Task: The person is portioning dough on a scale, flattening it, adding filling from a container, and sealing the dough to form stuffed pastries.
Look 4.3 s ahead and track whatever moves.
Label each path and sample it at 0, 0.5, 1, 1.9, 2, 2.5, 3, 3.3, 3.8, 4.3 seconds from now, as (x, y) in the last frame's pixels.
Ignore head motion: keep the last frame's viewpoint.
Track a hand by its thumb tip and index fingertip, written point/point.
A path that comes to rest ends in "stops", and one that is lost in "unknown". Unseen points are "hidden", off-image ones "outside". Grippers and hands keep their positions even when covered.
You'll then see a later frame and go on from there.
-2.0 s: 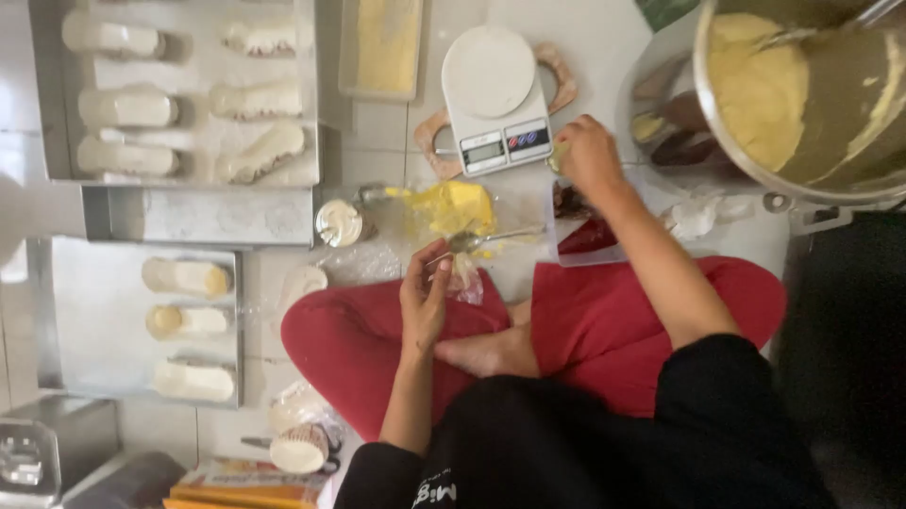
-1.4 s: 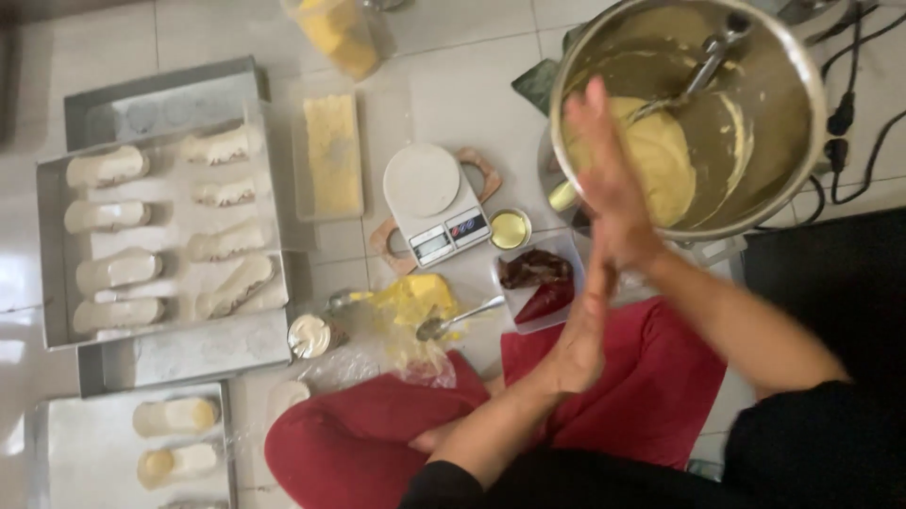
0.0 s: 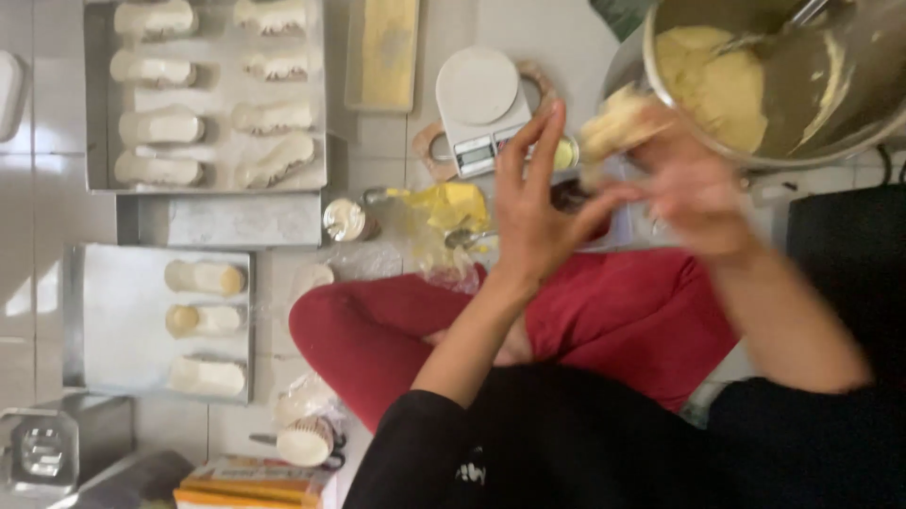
yellow dough piece: (617, 122) (452, 219) (479, 107) (471, 90) (471, 90) (471, 90) (475, 96) (465, 93) (474, 193) (490, 224)
left hand: (612, 192)/(565, 122) (452, 235)/(452, 223) (420, 254)/(400, 218) (429, 242)/(421, 219) (430, 244)/(421, 221) (426, 245)/(422, 223) (405, 242)/(447, 222) (441, 220)/(445, 207) (493, 196)/(485, 177) (486, 234)/(494, 208)
right hand: (672, 210)/(655, 119) (492, 256)/(477, 214) (479, 101)/(486, 102) (493, 81)/(495, 63) (483, 80)/(493, 65) (470, 64)/(479, 20) (481, 103)/(487, 86) (480, 83)/(468, 76) (491, 185)/(492, 175) unknown

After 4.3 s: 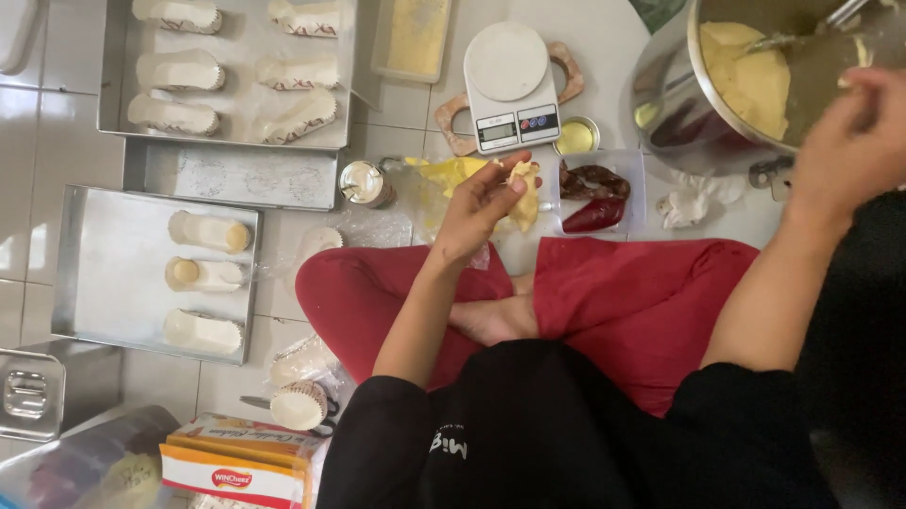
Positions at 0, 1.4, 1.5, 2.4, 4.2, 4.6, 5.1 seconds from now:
yellow dough piece: (522, 175) (508, 211) (511, 211) (489, 211) (474, 209) (496, 214) (487, 216)
left hand: (520, 182)/(528, 160) (515, 206)/(520, 174) (516, 205)/(522, 175) (509, 217)/(483, 160) (473, 205)/(479, 184) (498, 217)/(474, 168) (498, 225)/(491, 193)

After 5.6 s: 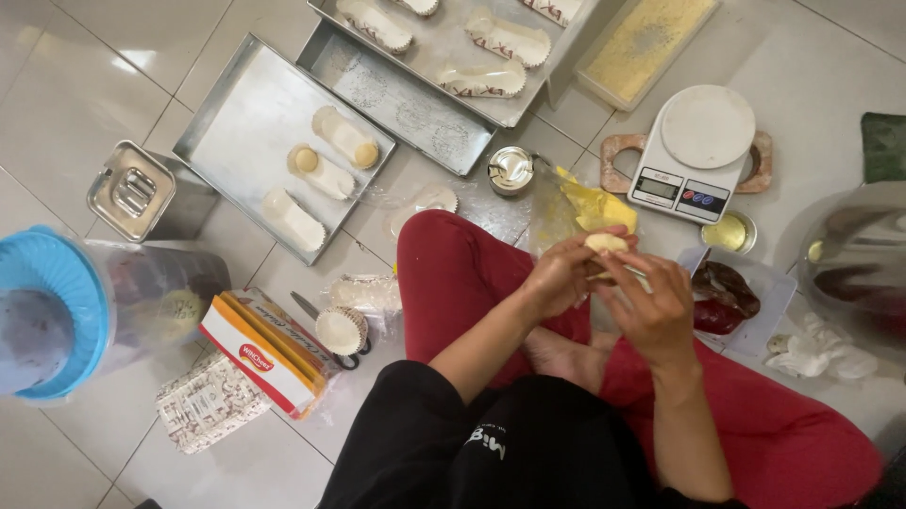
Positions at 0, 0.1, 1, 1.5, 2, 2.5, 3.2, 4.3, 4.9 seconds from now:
yellow dough piece: (606, 245) (626, 250) (609, 253) (621, 264) (599, 273) (612, 279) (611, 274) (603, 275) (610, 274)
left hand: (602, 249)/(628, 227) (596, 263)/(629, 232) (613, 275)/(618, 230) (584, 256)/(600, 252) (563, 226)/(595, 265) (613, 270)/(611, 258) (598, 261)/(595, 241) (592, 266)/(595, 263) (593, 258)/(598, 249)
right hand: (609, 272)/(610, 259) (633, 261)/(636, 252) (624, 258)/(631, 246) (619, 276)/(637, 242) (607, 277)/(621, 264) (624, 279)/(625, 278) (616, 279)/(646, 260) (614, 282)/(634, 263) (608, 285)/(636, 255)

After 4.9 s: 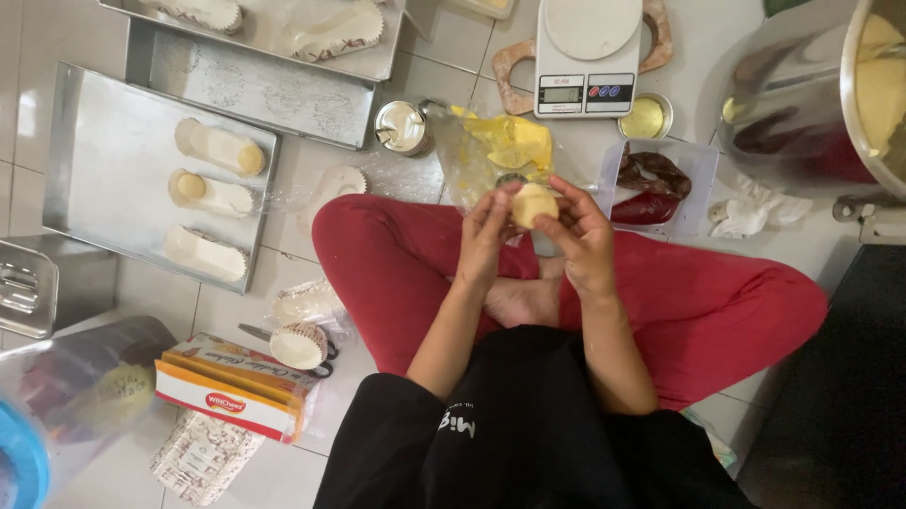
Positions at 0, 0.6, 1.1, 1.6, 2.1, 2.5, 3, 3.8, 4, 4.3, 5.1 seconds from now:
yellow dough piece: (534, 206) (532, 214) (534, 221) (533, 218) (534, 213) (529, 214) (530, 218) (523, 222) (534, 220) (537, 219) (534, 234)
left hand: (510, 197)/(516, 183) (519, 191)/(526, 205) (526, 205)/(526, 184) (523, 206)/(523, 207) (513, 215)/(520, 184) (522, 202)/(524, 208) (518, 209)/(509, 181) (507, 200)/(523, 209) (516, 213)/(527, 204) (513, 218)/(528, 185) (510, 211)/(534, 208)
right hand: (533, 220)/(553, 178) (534, 215)/(546, 196) (551, 209)/(557, 184) (544, 216)/(547, 198) (551, 222)/(556, 182) (534, 215)/(543, 192) (531, 220)/(544, 187) (528, 221)/(534, 194) (552, 216)/(547, 197) (559, 222)/(551, 188) (560, 221)/(548, 215)

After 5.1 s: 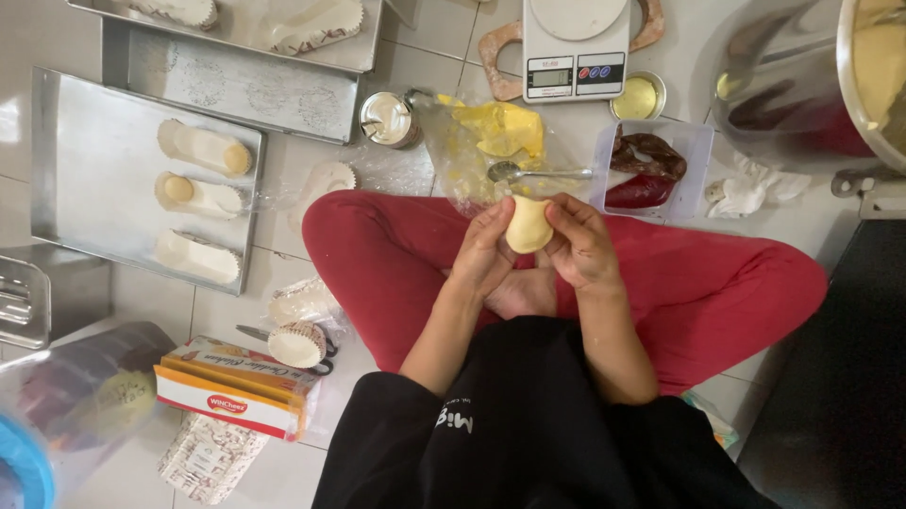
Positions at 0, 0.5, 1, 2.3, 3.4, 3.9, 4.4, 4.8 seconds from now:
yellow dough piece: (528, 225) (504, 206) (509, 212) (506, 211) (509, 205) (506, 210) (514, 204) (517, 200)
left hand: (502, 202)/(527, 198) (491, 193)/(510, 178) (518, 208)/(524, 176) (516, 195)/(528, 186) (504, 218)/(517, 179) (524, 211)/(531, 175) (526, 206)/(529, 167) (505, 197)/(523, 172)
right hand: (554, 211)/(542, 204) (505, 239)/(502, 231) (520, 215)/(528, 197) (522, 208)/(523, 191) (527, 194)/(526, 175) (516, 197)/(513, 186) (541, 179)/(540, 159) (534, 186)/(535, 175)

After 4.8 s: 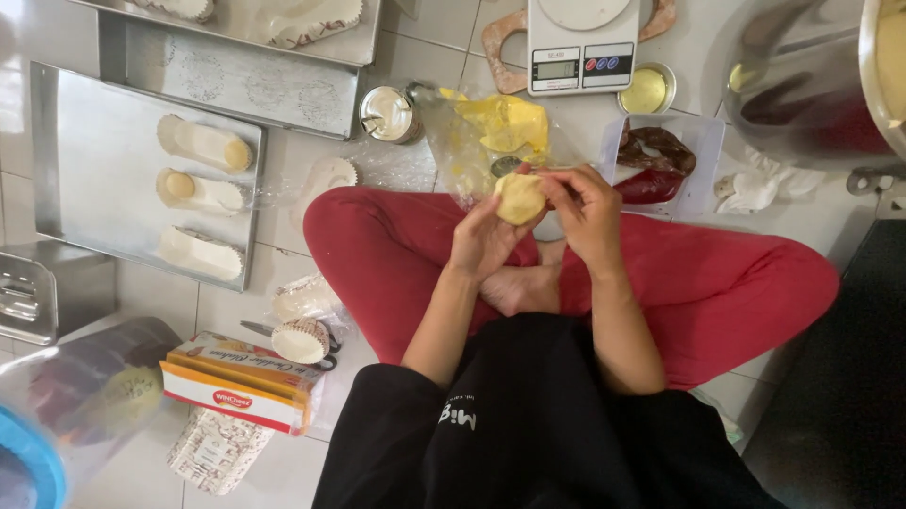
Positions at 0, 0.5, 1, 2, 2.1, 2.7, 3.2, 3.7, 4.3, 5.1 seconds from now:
yellow dough piece: (520, 199) (516, 208) (518, 205) (509, 197) (514, 197) (537, 195) (556, 174) (573, 150) stops
chocolate filling piping bag: (657, 148) (657, 148) (657, 148) (657, 148) (657, 148) (639, 145) (705, 141) (664, 150) (654, 155) (649, 155)
left hand: (507, 196)/(525, 170) (501, 190)/(524, 165) (514, 198)/(521, 168) (509, 187)/(517, 166) (511, 184)/(522, 165) (510, 171)/(547, 161) (535, 146)/(569, 140) (544, 121)/(581, 116) (544, 119)/(580, 112) (538, 117)/(580, 113)
right hand: (536, 185)/(538, 173) (526, 198)/(532, 181) (523, 192)/(529, 177) (622, 164)/(629, 149) (641, 161)/(649, 148) (655, 151)/(661, 138) (689, 153)/(689, 139) (622, 162)/(624, 144) (608, 163)/(620, 157) (608, 161)/(621, 157)

